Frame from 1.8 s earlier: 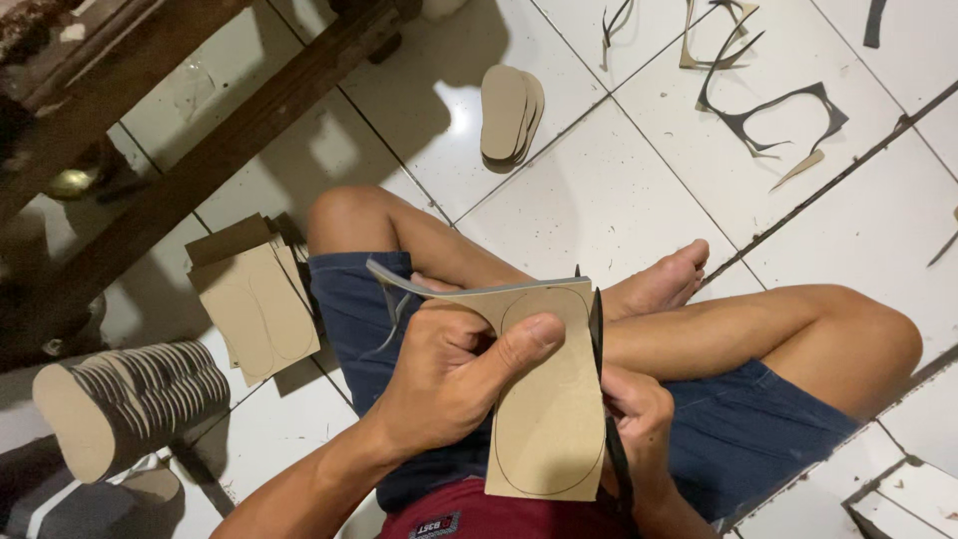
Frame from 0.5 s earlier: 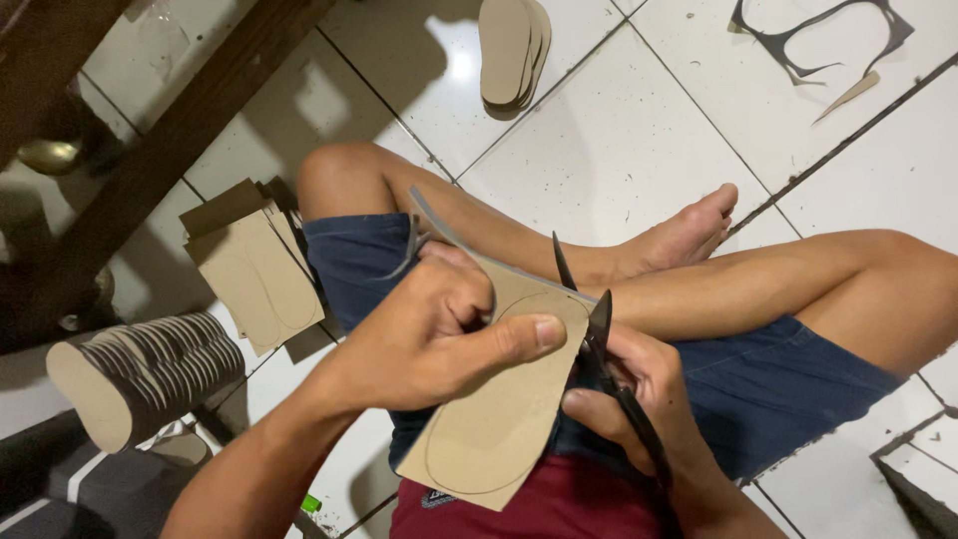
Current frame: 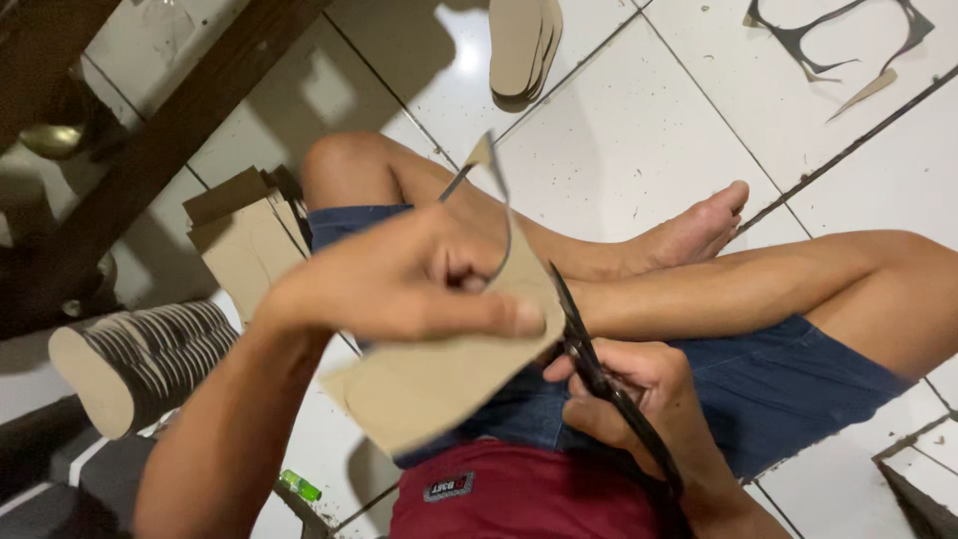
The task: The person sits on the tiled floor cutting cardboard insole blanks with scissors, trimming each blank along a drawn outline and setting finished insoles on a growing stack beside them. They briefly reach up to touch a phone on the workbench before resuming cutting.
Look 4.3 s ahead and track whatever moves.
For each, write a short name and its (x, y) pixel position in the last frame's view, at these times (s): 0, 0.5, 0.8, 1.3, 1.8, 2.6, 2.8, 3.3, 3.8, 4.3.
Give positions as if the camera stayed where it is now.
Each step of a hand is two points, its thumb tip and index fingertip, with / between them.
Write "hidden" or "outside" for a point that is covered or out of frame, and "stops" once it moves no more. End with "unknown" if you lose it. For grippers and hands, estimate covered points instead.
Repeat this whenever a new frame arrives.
black-handled scissors: (591, 367) (607, 336) (606, 337) (608, 351) (608, 351) (604, 373) (605, 372) (623, 360) (613, 350) (616, 366)
tan insole with gray backing: (442, 374) (470, 307) (466, 293) (468, 272) (472, 260) (510, 258) (520, 269) (550, 310) (561, 352) (560, 386)
left hand: (529, 295)/(484, 319) (536, 284)/(556, 288) (534, 290)/(556, 297) (538, 288)/(545, 321) (539, 294)/(532, 311) (519, 272)/(522, 299) (527, 280)/(529, 314) (548, 303)/(562, 311) (546, 312)/(565, 316) (549, 333)/(571, 327)
right hand: (564, 406)/(570, 384) (592, 379)/(564, 316) (603, 393)/(564, 338) (607, 396)/(570, 352) (613, 405)/(566, 348) (591, 417)/(582, 378) (568, 407)/(574, 383) (581, 403)/(590, 372) (588, 391)/(583, 378) (587, 383)/(577, 369)

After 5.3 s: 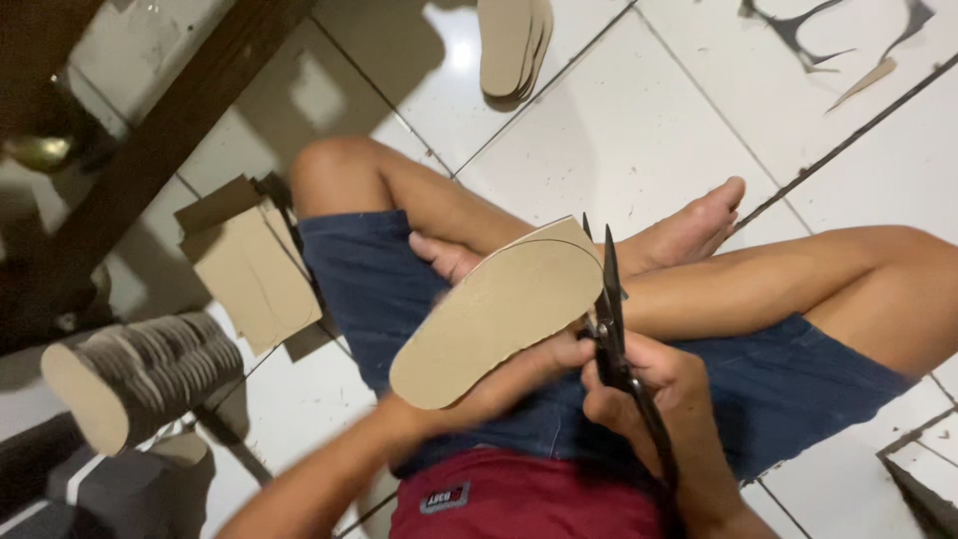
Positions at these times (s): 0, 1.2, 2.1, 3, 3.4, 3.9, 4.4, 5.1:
black-handled scissors: (615, 352) (603, 370) (589, 376) (634, 309) (627, 296) (631, 306) (626, 313) (589, 188)
tan insole with gray backing: (498, 319) (467, 317) (455, 300) (591, 341) (568, 293) (576, 296) (556, 289) (484, 39)
thin gray and tan offcut: (566, 228) (548, 217) (554, 206) (519, 175) stops
left hand: (581, 342)/(561, 297) (522, 326)/(532, 330) (504, 341)/(514, 334) (564, 316)/(582, 275) (553, 306)/(562, 290) (538, 266)/(557, 247) (541, 270)/(554, 253) (522, 235)/(514, 203)
right hand: (588, 401)/(574, 367) (603, 426)/(576, 385) (587, 456)/(592, 416) (613, 346)/(584, 344) (618, 304)/(580, 313) (598, 336)/(590, 336) (601, 335)/(588, 328) (561, 194)/(565, 200)

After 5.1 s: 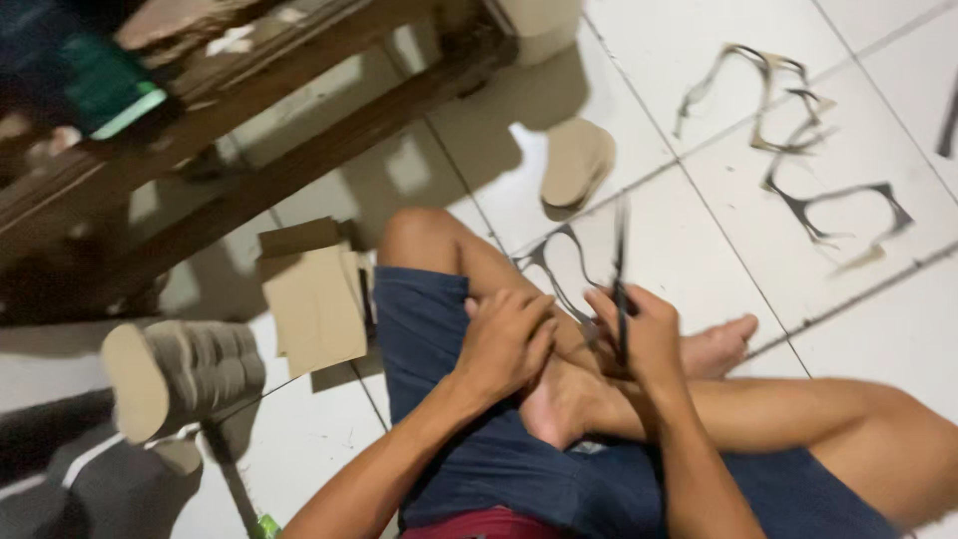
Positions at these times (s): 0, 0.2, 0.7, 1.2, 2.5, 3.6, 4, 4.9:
black-handled scissors: (620, 292) (691, 316) (840, 444) (663, 380) (597, 412) (614, 443) (619, 462) (626, 460)
thin gray and tan offcut: (561, 269) (580, 279) (771, 268) (787, 298) stops
tan insole with gray backing: (317, 307) (317, 307) (317, 307) (317, 307) (500, 252) (553, 344) (561, 356) (579, 409)
tan outlined blank with trailing strip: hidden hidden hidden hidden (571, 208) (641, 301) (644, 313) (658, 350)
left hand: (556, 319)/(555, 290) (555, 262)/(548, 232) (768, 295)/(763, 225) (420, 300)/(393, 267) (531, 297)/(542, 314) (563, 362)/(563, 396) (565, 372)/(574, 407) (567, 361)/(579, 377)
right hand: (594, 291)/(596, 297) (660, 314)/(664, 314) (801, 398)/(785, 396) (637, 398)/(641, 379) (608, 447)/(569, 411) (576, 449)/(581, 431) (580, 452)/(582, 438) (588, 456)/(587, 438)

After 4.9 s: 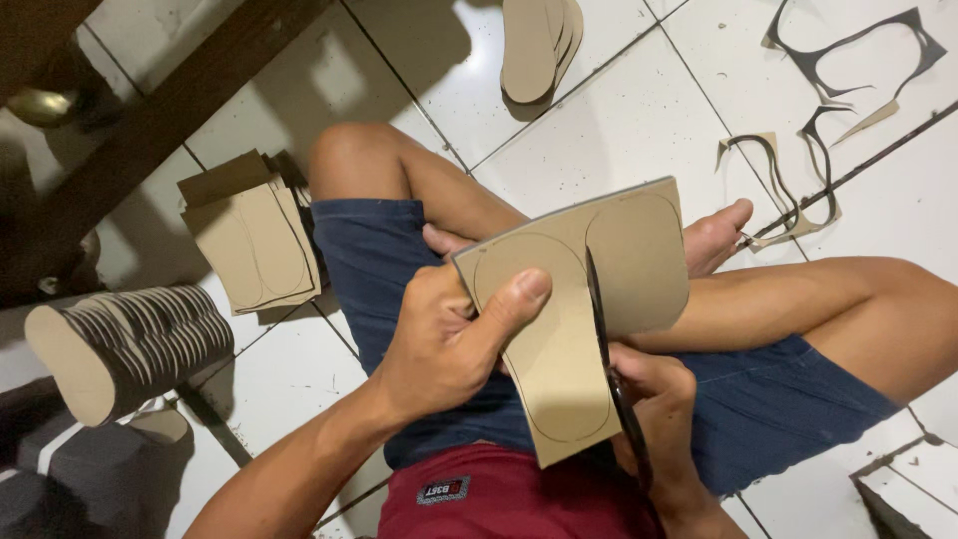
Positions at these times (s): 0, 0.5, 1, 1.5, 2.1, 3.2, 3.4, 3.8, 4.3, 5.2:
black-handled scissors: (614, 374) (609, 366) (598, 365) (599, 373) (599, 341) (605, 355) (605, 361) (604, 369) (598, 378) (595, 381)
tan insole with gray backing: (549, 341) (551, 372) (524, 381) (504, 398) (487, 312) (477, 304) (475, 307) (479, 284) (481, 272) (524, 284)
tan outlined blank with trailing strip: (638, 262) (658, 283) (648, 310) (638, 328) (627, 304) (544, 243) (550, 243) (554, 247) (552, 225) (593, 240)
left hand: (535, 288)/(552, 302) (545, 307)/(566, 313) (543, 321)/(558, 340) (541, 344)/(545, 350) (543, 299)/(558, 275) (551, 302)/(567, 305) (553, 305)/(564, 313) (555, 310)/(559, 324) (550, 324)/(545, 325) (525, 282)/(529, 299)
right hand: (575, 375)/(573, 358) (581, 388)/(575, 360) (572, 393)/(578, 386) (568, 408)/(585, 403) (584, 394)/(566, 360) (604, 407)/(567, 365) (606, 414)/(572, 366) (610, 416)/(564, 358) (606, 434)/(569, 384) (563, 420)/(575, 410)

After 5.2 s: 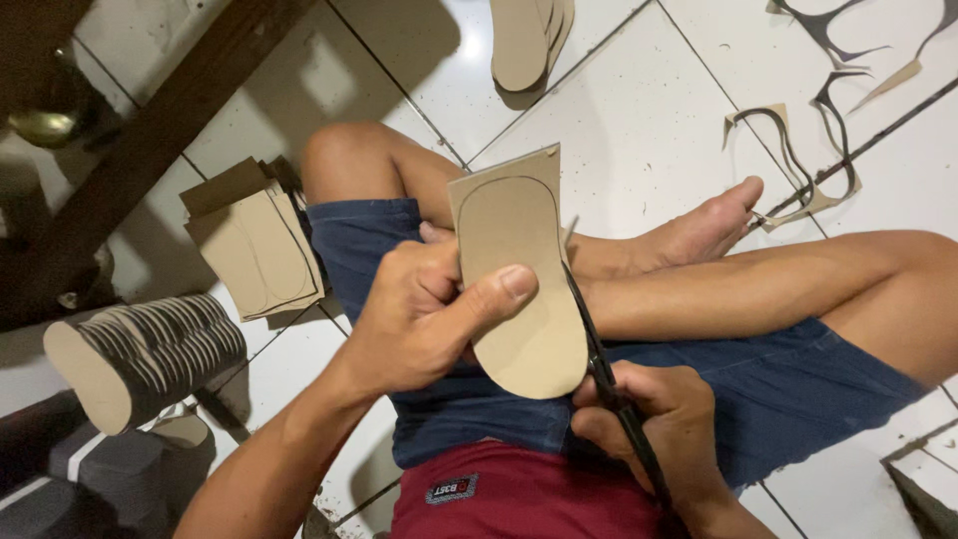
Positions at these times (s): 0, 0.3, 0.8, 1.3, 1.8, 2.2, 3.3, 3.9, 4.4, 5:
black-handled scissors: (602, 374) (611, 375) (622, 361) (620, 358) (612, 375) (611, 376) (610, 358) (611, 361) (607, 370) (601, 368)
tan insole with gray backing: (519, 281) (543, 327) (558, 348) (575, 384) (559, 410) (535, 413) (487, 336) (475, 309) (477, 302) (479, 268)
tan outlined blank with trailing strip: (587, 233) (602, 238) (617, 263) (603, 239) (567, 247) (560, 241) (512, 247) (517, 244) (533, 254) (554, 234)
left hand: (518, 281)/(524, 297) (539, 320)/(549, 336) (540, 303)/(557, 279) (556, 327)/(578, 307) (560, 337)/(587, 335) (558, 340)/(579, 344) (535, 309)/(568, 312) (534, 308)/(540, 314) (541, 322)/(537, 328) (531, 305)/(528, 310)
right hand: (570, 414)/(582, 403) (568, 395)/(566, 363) (591, 394)/(583, 376) (590, 379)/(579, 365) (580, 396)/(575, 376) (571, 408)/(577, 381) (596, 413)/(571, 347) (608, 416)/(572, 361) (622, 435)/(571, 363) (577, 417)/(595, 404)

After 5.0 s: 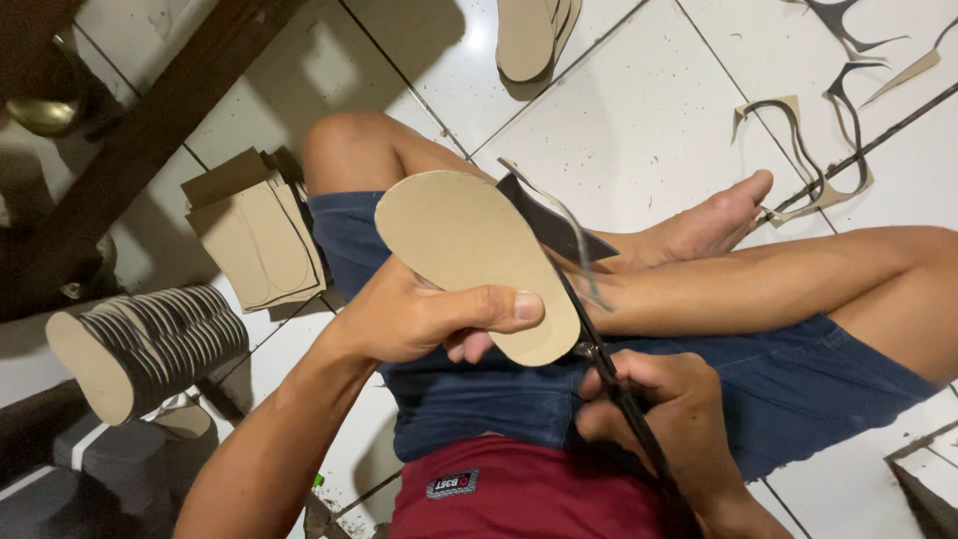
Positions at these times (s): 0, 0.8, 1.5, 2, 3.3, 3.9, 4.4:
black-handled scissors: (603, 364) (648, 321) (738, 305) (817, 113) (643, 329) (637, 350) (633, 350)
tan insole with gray backing: (479, 262) (571, 291) (682, 278) (752, 18) (493, 26) stops
tan outlined blank with trailing strip: (557, 228) (571, 167) (555, 148) (420, 237) (556, 283) (568, 365) (559, 400)
left hand: (532, 300)/(529, 305) (554, 306)/(571, 275) (600, 194)/(620, 157) (436, 285)/(442, 234) (532, 243)/(553, 223) (568, 295)/(580, 303) (564, 320)/(574, 329)
right hand: (578, 413)/(597, 400) (594, 337)/(597, 321) (687, 314)/(678, 311) (700, 110)/(708, 102) (609, 346)/(610, 332) (590, 351)/(589, 322) (593, 360)/(593, 340)

